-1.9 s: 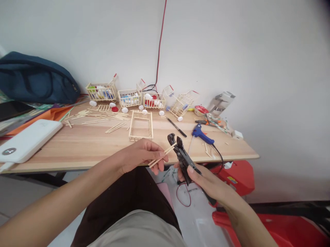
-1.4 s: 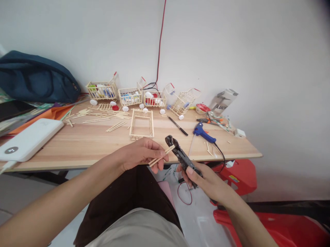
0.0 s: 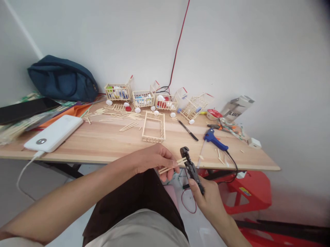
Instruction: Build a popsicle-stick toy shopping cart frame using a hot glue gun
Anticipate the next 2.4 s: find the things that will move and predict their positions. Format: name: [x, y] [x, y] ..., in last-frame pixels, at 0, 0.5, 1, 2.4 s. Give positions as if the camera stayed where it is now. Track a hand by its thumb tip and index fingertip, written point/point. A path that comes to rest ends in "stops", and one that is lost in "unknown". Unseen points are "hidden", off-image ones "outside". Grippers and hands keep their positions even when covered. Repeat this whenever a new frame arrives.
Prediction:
black cutting pliers: [191, 168] [197, 139] [187, 139] hidden
pair of thin wooden sticks: [173, 165] [156, 123] [147, 126] hidden
left hand: [184, 167]/[179, 177] [156, 125]/[152, 126] [152, 129]/[150, 127] [126, 126]/[124, 128]
right hand: [188, 180]/[195, 194] [198, 143]/[188, 153] [187, 140]/[179, 152] unknown

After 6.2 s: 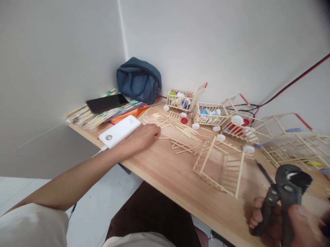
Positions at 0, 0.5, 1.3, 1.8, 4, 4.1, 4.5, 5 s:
black cutting pliers: [285, 196] [287, 199] [287, 200] outside [171, 88] [175, 96] [201, 158] [236, 194]
pair of thin wooden sticks: hidden hidden [171, 112] [162, 105] [125, 129] [130, 129] [157, 144] [200, 174]
left hand: [155, 137]/[156, 140] [175, 137]/[177, 139] [179, 115]/[173, 116] [167, 108]/[166, 109] [131, 128]/[134, 128] [136, 128]/[138, 129] [166, 148]/[168, 144] [218, 189]/[210, 177]
right hand: [288, 202]/[266, 202] [283, 201]/[266, 203] [289, 204]/[261, 205] outside/[317, 194] [162, 95]/[169, 92] unknown

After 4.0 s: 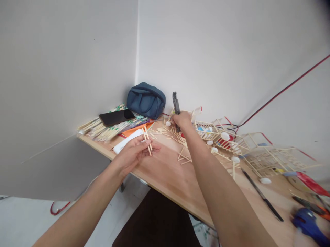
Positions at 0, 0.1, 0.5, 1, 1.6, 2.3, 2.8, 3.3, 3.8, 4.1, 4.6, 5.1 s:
black cutting pliers: [176, 108] [180, 115] [211, 164] [239, 191] [272, 229] [291, 224] [308, 240] [304, 236] outside outside outside outside
pair of thin wooden sticks: [147, 141] [152, 141] [178, 153] [211, 177] [238, 199] [256, 235] outside outside outside outside outside outside
left hand: [154, 140]/[153, 140] [158, 141]/[157, 142] [187, 156]/[186, 153] [228, 185]/[218, 179] [262, 208]/[240, 207] outside outside outside outside outside outside outside

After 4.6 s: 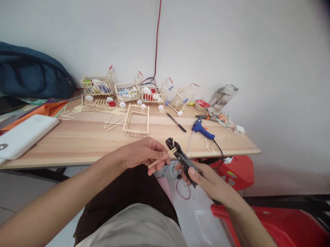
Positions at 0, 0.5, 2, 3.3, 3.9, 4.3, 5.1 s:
black cutting pliers: [184, 161] [185, 166] [179, 133] hidden hidden [207, 120] [207, 113]
pair of thin wooden sticks: [162, 158] [165, 165] [164, 133] [108, 106] hidden hidden hidden
single thin wooden stick: hidden hidden hidden hidden hidden [98, 104] [129, 97]
left hand: [173, 155]/[169, 166] [177, 164]/[170, 173] [175, 134]/[170, 140] [109, 108]/[107, 112] [105, 116]/[105, 119] [105, 102]/[106, 106] [130, 96]/[132, 100]
right hand: [186, 168]/[177, 171] [184, 175]/[187, 188] [178, 142]/[189, 155] unknown

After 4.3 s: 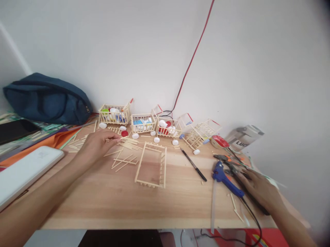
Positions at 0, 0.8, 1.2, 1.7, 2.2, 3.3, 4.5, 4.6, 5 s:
blue hot glue gun: [223, 176] [223, 176] [220, 174] [252, 170] [188, 149] [179, 142] [180, 149] stops
single thin wooden stick: [112, 140] [148, 140] [144, 144] [141, 140] [140, 145] [144, 134] [146, 143] stops
left hand: [120, 139]/[119, 141] [150, 141]/[150, 141] [148, 143]/[149, 145] [146, 140]/[147, 142] [144, 145]/[143, 150] [149, 135]/[145, 143] [148, 143]/[148, 150] stops
right hand: [237, 173]/[237, 170] [240, 175]/[239, 177] [225, 182]/[223, 177] [237, 171]/[229, 172] [189, 154]/[179, 160] [179, 147]/[169, 154] [182, 156]/[173, 165] [182, 156]/[173, 166] [180, 157]/[174, 169]

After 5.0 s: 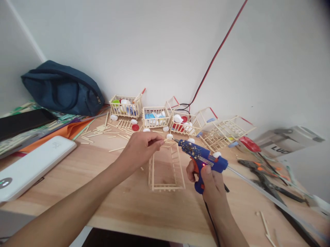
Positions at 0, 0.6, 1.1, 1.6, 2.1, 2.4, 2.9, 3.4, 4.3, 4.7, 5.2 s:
blue hot glue gun: [203, 156] [203, 157] [201, 157] [200, 157] [200, 157] [200, 157] [215, 164] [195, 164] stops
single thin wooden stick: [160, 141] [158, 150] [158, 150] [158, 151] [158, 151] [157, 151] [160, 139] [157, 138] stops
left hand: [163, 142]/[163, 148] [166, 143]/[162, 154] [167, 143]/[162, 155] [168, 143]/[161, 155] [167, 143]/[161, 154] [168, 142]/[162, 153] [166, 137]/[162, 142] [163, 133]/[161, 139] stops
right hand: [204, 164]/[192, 177] [203, 166]/[192, 179] [201, 165]/[192, 179] [197, 167]/[193, 182] [196, 166]/[194, 182] [196, 166]/[194, 182] [212, 176]/[200, 188] [194, 176]/[189, 189] [191, 178]/[186, 187] stops

